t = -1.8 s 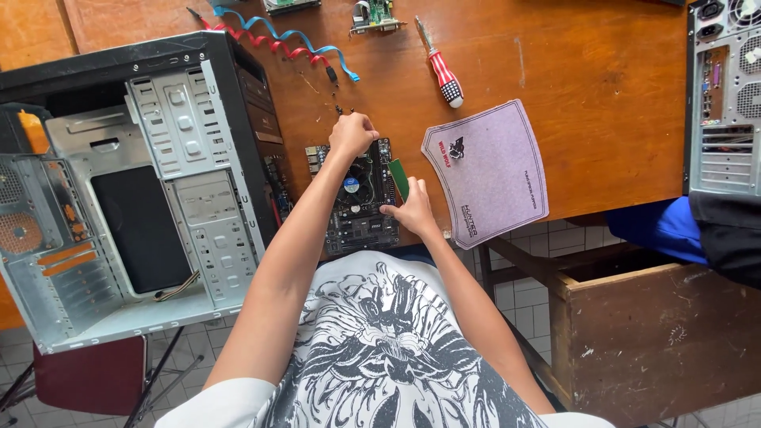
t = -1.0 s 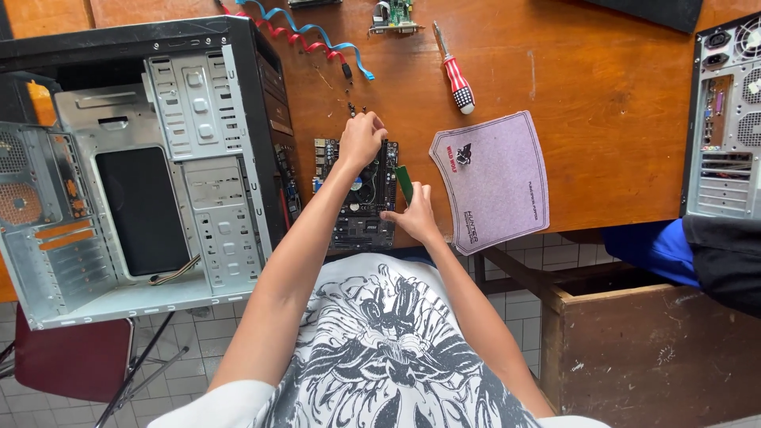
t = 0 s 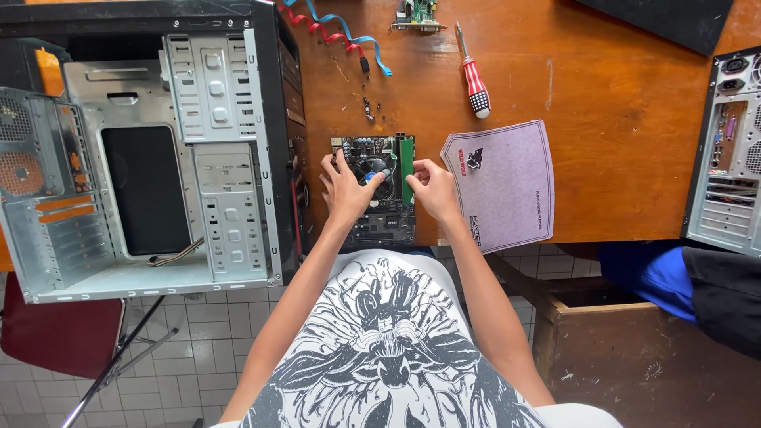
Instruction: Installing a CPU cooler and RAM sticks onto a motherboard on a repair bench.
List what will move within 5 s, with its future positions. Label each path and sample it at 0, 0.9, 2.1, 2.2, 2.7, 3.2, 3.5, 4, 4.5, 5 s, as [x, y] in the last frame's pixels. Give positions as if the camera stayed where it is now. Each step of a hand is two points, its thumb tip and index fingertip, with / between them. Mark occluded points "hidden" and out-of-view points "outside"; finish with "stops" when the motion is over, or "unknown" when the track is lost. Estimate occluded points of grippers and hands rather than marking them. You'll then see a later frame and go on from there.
green RAM stick with black chips: [407, 170] [401, 164] [401, 163] [400, 164] [406, 176] [401, 163] [408, 161] [399, 186] [391, 202] [380, 199]
left hand: [383, 176]/[340, 150] [383, 174]/[340, 150] [384, 174]/[340, 150] [384, 175]/[341, 150] [362, 148]/[386, 131] [351, 159]/[351, 129] [363, 179]/[366, 160] [373, 218]/[368, 135] [366, 225]/[365, 175] [358, 217]/[360, 173]
right hand: [410, 179]/[411, 167] [400, 178]/[405, 165] [395, 198]/[400, 138] [399, 189]/[404, 134] [414, 193]/[404, 179] [428, 171]/[417, 142] [407, 183]/[414, 132] [400, 207]/[385, 166] [401, 214]/[391, 193] [396, 211]/[387, 195]

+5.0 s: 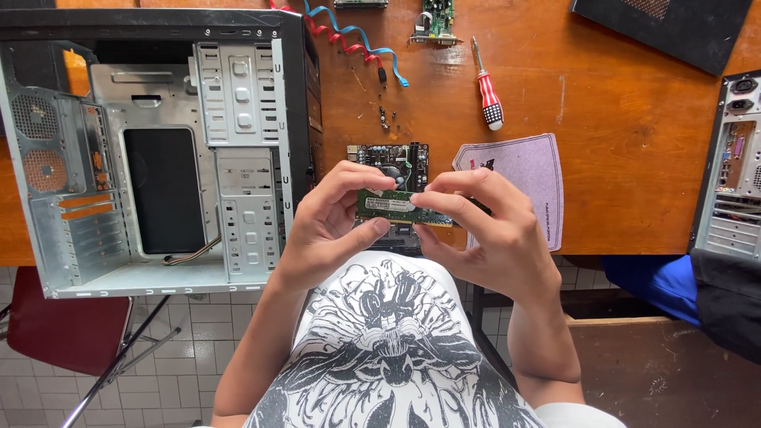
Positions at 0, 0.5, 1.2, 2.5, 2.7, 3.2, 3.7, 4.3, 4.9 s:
green RAM stick with black chips: [408, 207] [402, 206] [369, 184] [334, 170] [323, 168] [362, 194] [392, 252] [392, 274] [387, 274]
green RAM stick with long white label: hidden hidden outside [373, 1] [388, 45] [473, 192] [468, 220] [398, 286] [353, 299]
left hand: [385, 223]/[389, 182] [380, 211]/[383, 185] [333, 172]/[334, 166] [303, 163]/[297, 159] [293, 164]/[285, 158] [320, 192]/[321, 174] [340, 257]/[350, 228] [351, 269]/[346, 239] [343, 270]/[337, 223]
right hand: [422, 219]/[416, 204] [414, 219]/[407, 205] [426, 81]/[418, 71] [354, 35]/[370, 18] [383, 103]/[384, 75] [466, 163]/[460, 155] [464, 164]/[438, 131] [368, 232]/[358, 195] [330, 241]/[318, 220]

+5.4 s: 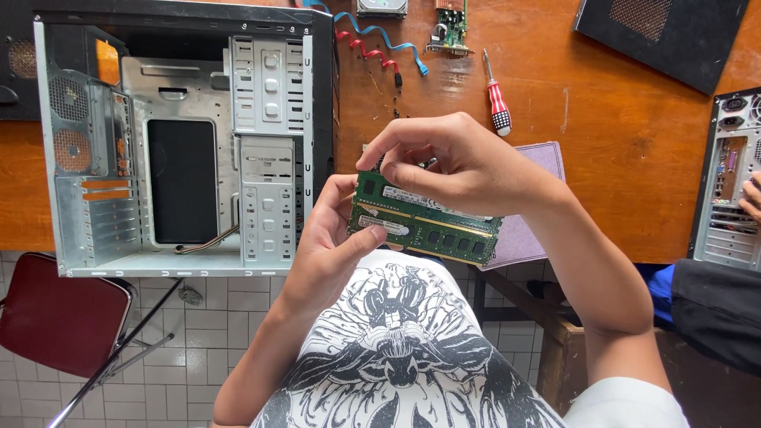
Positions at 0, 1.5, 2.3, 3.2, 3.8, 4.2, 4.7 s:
green RAM stick with black chips: [422, 234] [419, 245] [424, 251] [424, 251] [423, 252] [405, 209] [387, 161]
green RAM stick with long white label: [428, 201] [424, 207] [432, 211] [430, 211] [429, 212] [473, 164] [431, 177]
left hand: [382, 227]/[374, 189] [378, 230]/[370, 205] [383, 234]/[373, 210] [383, 234]/[373, 212] [379, 235]/[369, 216] [367, 227]/[363, 200] [375, 203]/[379, 172]
right hand: [382, 168]/[364, 173] [395, 152]/[356, 180] [409, 171]/[361, 185] [405, 171]/[358, 185] [396, 173]/[356, 183] [469, 154]/[435, 101] [435, 179]/[446, 156]

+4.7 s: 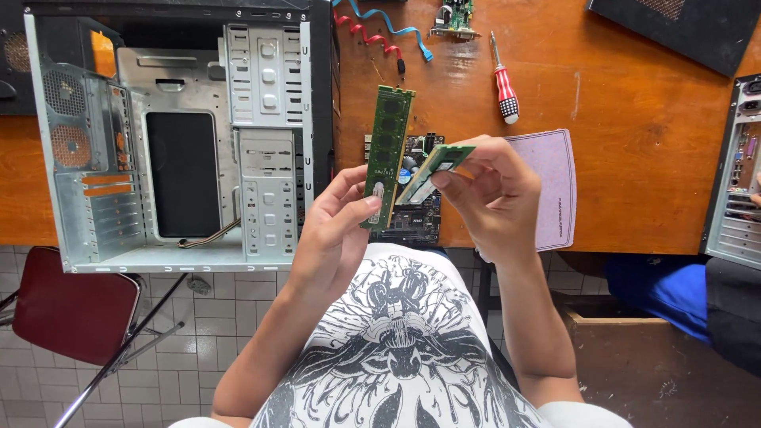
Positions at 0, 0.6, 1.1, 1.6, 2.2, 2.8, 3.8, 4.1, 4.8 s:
green RAM stick with black chips: [386, 157] [386, 167] [389, 167] [390, 169] [380, 163] [390, 168] [452, 170] [438, 170] [429, 164]
green RAM stick with long white label: [433, 174] [429, 174] [426, 181] [422, 184] [473, 163] [459, 152] stops
left hand: [374, 201]/[379, 168] [391, 210]/[379, 169] [391, 209]/[382, 168] [397, 209]/[393, 165] [384, 192]/[381, 154] [401, 184]/[408, 165] [414, 179]/[414, 153] [417, 183]/[424, 143] [411, 183]/[410, 155]
right hand: [437, 177]/[447, 153] [426, 182]/[433, 161] [419, 188]/[422, 174] [417, 190]/[420, 176] [472, 152]/[472, 145] [460, 145]/[464, 135] [451, 175]/[458, 169] [436, 176]/[441, 170] [429, 175]/[433, 167]

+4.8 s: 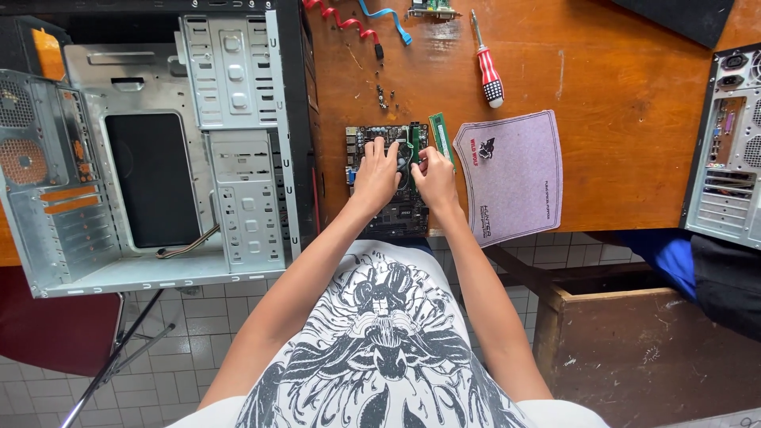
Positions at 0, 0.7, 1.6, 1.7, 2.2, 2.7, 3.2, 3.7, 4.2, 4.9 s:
right hand: [414, 166]/[419, 157] [414, 165]/[418, 157] [417, 195]/[418, 125] [417, 192]/[418, 126] [416, 191]/[415, 123] [416, 194]/[416, 125] [414, 197]/[416, 127] [414, 198]/[415, 129] [415, 196]/[417, 127] [410, 137]/[412, 127]

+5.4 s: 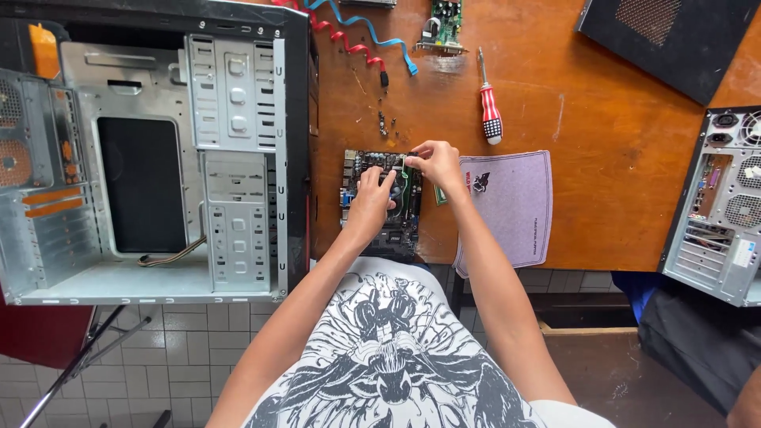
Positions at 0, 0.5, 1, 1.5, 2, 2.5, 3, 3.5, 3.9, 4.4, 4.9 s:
green RAM stick with black chips: [409, 187] [410, 186] [409, 189] [409, 182] [409, 183] [408, 186] [407, 187] [411, 184] [423, 189] [432, 193] [429, 202]
left hand: [393, 204]/[393, 175] [392, 204]/[393, 174] [393, 205]/[392, 176] [411, 152]/[407, 152] [411, 154]/[409, 154] [410, 153]/[408, 153] [411, 152]/[409, 153] [405, 149]/[410, 149] [405, 197]/[409, 173] [397, 200]/[401, 178] [396, 201]/[400, 181]
right hand: [408, 160]/[414, 149] [404, 162]/[409, 147] [409, 163]/[418, 151] [407, 205]/[410, 191] [407, 206]/[412, 195] [405, 229]/[413, 211] [401, 228]/[418, 213] [408, 208]/[413, 195] [420, 210]/[422, 201] [426, 204]/[427, 197] [431, 203]/[432, 188]

